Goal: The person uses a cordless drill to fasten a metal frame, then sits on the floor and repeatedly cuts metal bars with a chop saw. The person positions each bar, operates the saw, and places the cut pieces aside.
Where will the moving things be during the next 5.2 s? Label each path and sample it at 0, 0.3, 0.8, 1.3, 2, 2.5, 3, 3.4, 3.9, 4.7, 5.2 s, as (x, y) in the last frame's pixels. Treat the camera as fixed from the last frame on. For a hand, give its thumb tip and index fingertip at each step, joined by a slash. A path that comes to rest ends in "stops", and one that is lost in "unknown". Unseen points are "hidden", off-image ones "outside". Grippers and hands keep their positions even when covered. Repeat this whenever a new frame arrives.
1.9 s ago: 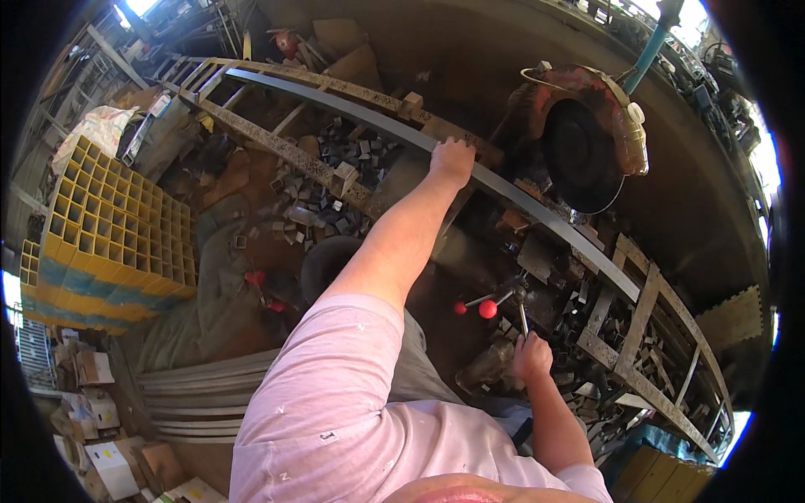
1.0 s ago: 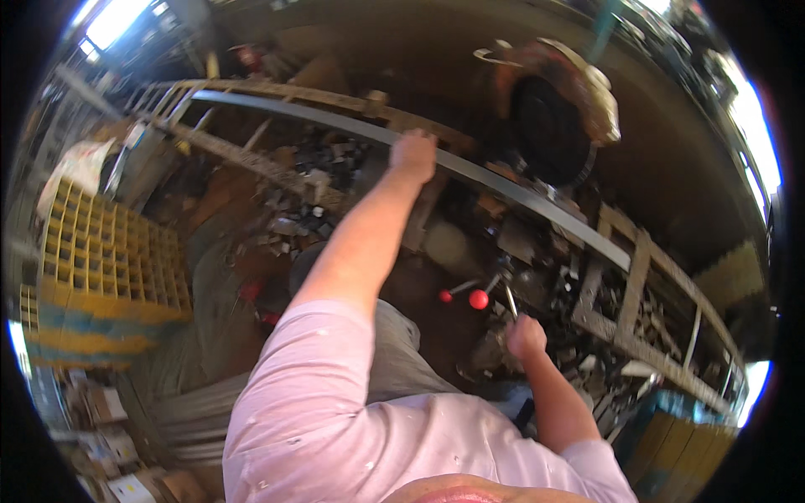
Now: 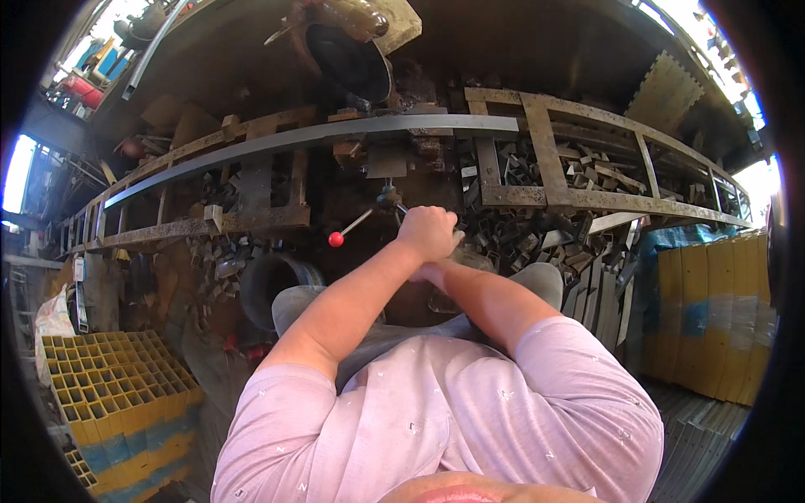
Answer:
chop saw head with blue lever: (348, 35) (348, 35) (348, 35) (348, 35) (348, 35) (348, 35) (385, 31) (378, 35) (368, 48) (369, 59) (368, 58)
vise handle with three red knobs: (384, 207) (395, 209) (388, 211) (388, 217) (397, 204) (391, 209) (401, 215) (398, 215) (394, 212) stops
left hand: (456, 238)/(447, 232) (357, 213)/(340, 216) (435, 245)/(420, 225) (438, 234)/(437, 205) (394, 218)/(367, 229) (445, 230)/(428, 205) (460, 258)/(455, 240) (453, 261)/(449, 244) (450, 266)/(445, 251) (373, 234)/(359, 227) (356, 234)/(360, 230)
right hand: (406, 260)/(409, 249) (411, 186)/(425, 217) (400, 253)/(407, 249) (408, 256)/(426, 259) (413, 230)/(430, 217) outside outside outside unknown

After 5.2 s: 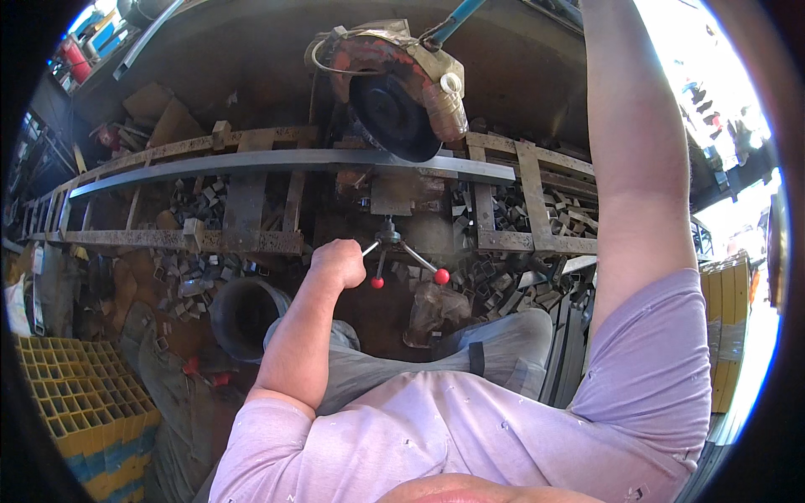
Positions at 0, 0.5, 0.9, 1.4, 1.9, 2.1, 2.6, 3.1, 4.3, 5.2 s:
chop saw head with blue lever: (398, 91) (397, 91) (398, 90) (398, 94) (407, 94) (408, 95) (410, 106) (414, 106) (410, 104) (404, 101)

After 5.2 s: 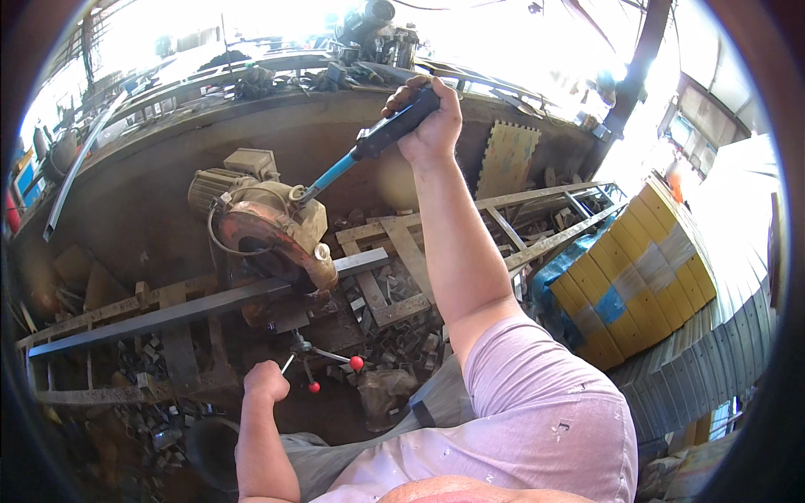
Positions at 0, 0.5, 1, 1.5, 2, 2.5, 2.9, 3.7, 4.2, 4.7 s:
short steel tube piece: hidden hidden (346, 266) (346, 266) (346, 266) (346, 266) (346, 266) (342, 262) (496, 285) (506, 427)
chop saw head with blue lever: (270, 233) (276, 234) (253, 222) (260, 207) (262, 203) (240, 207) stops
left hand: (277, 383)/(276, 380) (280, 385)/(276, 381) (293, 389)/(282, 384) (311, 388)/(297, 388) (312, 387)/(305, 383) (291, 380)/(286, 377) (303, 370)/(293, 372) (360, 397)/(341, 395) (354, 411)/(336, 401) (333, 434)/(325, 411)
right hand: (440, 81)/(412, 82) (455, 99)/(431, 101) (353, 2)/(338, 13) outside (248, 19)/(251, 38) (329, 362)/(340, 358) (289, 377)/(304, 360) (389, 250)/(380, 243) (508, 313)/(512, 302) (499, 417)/(511, 412)

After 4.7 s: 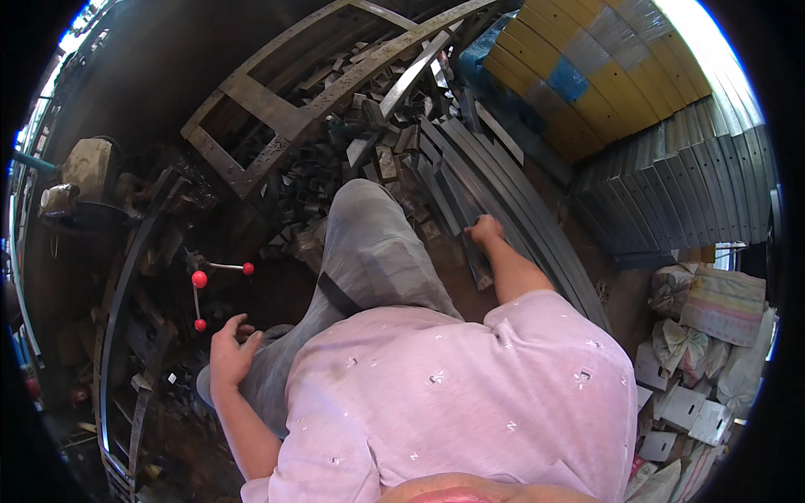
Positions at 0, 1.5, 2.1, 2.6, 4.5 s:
long square steel tube: (112, 321) (118, 315) (114, 337) (115, 383) (62, 319)
left hand: (259, 337)/(244, 316) (129, 282)/(133, 288) (121, 320)/(131, 326) (132, 333)/(138, 320) (136, 340)/(147, 326)
right hand: (464, 233)/(479, 223) (450, 197)/(452, 189) (221, 217)/(199, 183) (196, 252)/(178, 222) (140, 338)/(160, 348)

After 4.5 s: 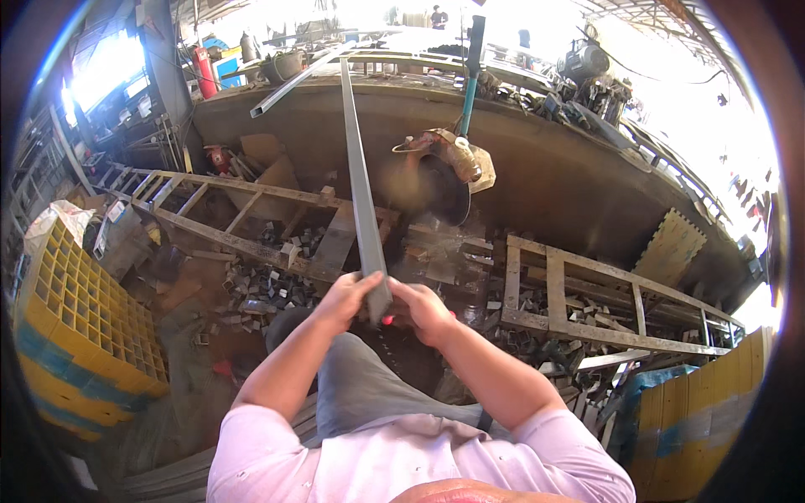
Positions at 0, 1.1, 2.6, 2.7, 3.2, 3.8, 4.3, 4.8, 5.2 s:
long square steel tube: (358, 176) (287, 88) stops
long square steel tube: hidden hidden (270, 435) (272, 430) (259, 435) (203, 409) (216, 447) (269, 440) (298, 399)
left hand: (379, 272)/(385, 277) (288, 239)/(270, 228) (336, 388)/(329, 379) (338, 383)/(331, 375) (334, 400)/(331, 394) (287, 359)/(269, 345) (296, 343)/(263, 319) (199, 441)/(212, 437) (263, 393)/(275, 386)
right hand: (390, 280)/(377, 297) (469, 360)/(456, 371) (480, 375)/(484, 382) (482, 379)/(485, 385) (474, 377)/(477, 379) (375, 363)/(372, 345) (332, 382)/(319, 350) (553, 260)/(529, 253) (652, 269)/(631, 258)

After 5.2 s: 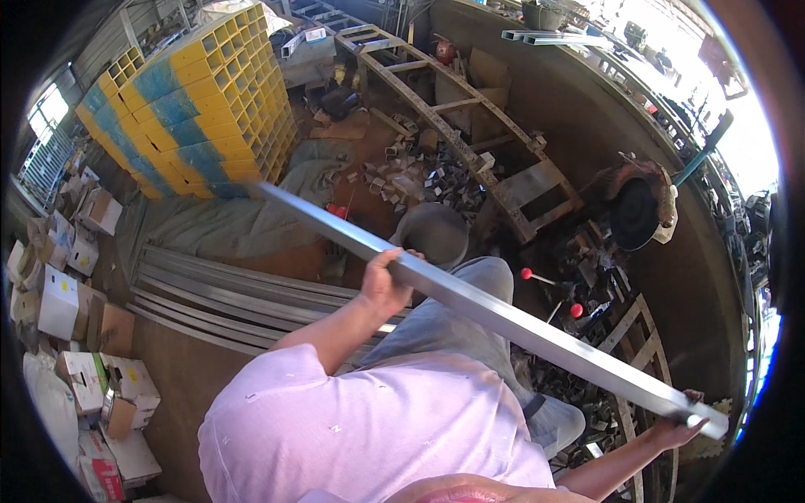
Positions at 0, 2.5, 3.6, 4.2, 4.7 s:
long square steel tube: (421, 277) (659, 162) (534, 188) (550, 217) (566, 209)
left hand: (393, 249)/(406, 251) (639, 154)/(657, 145) (519, 157)/(502, 141) (532, 207)/(548, 201) (548, 186)/(553, 186)

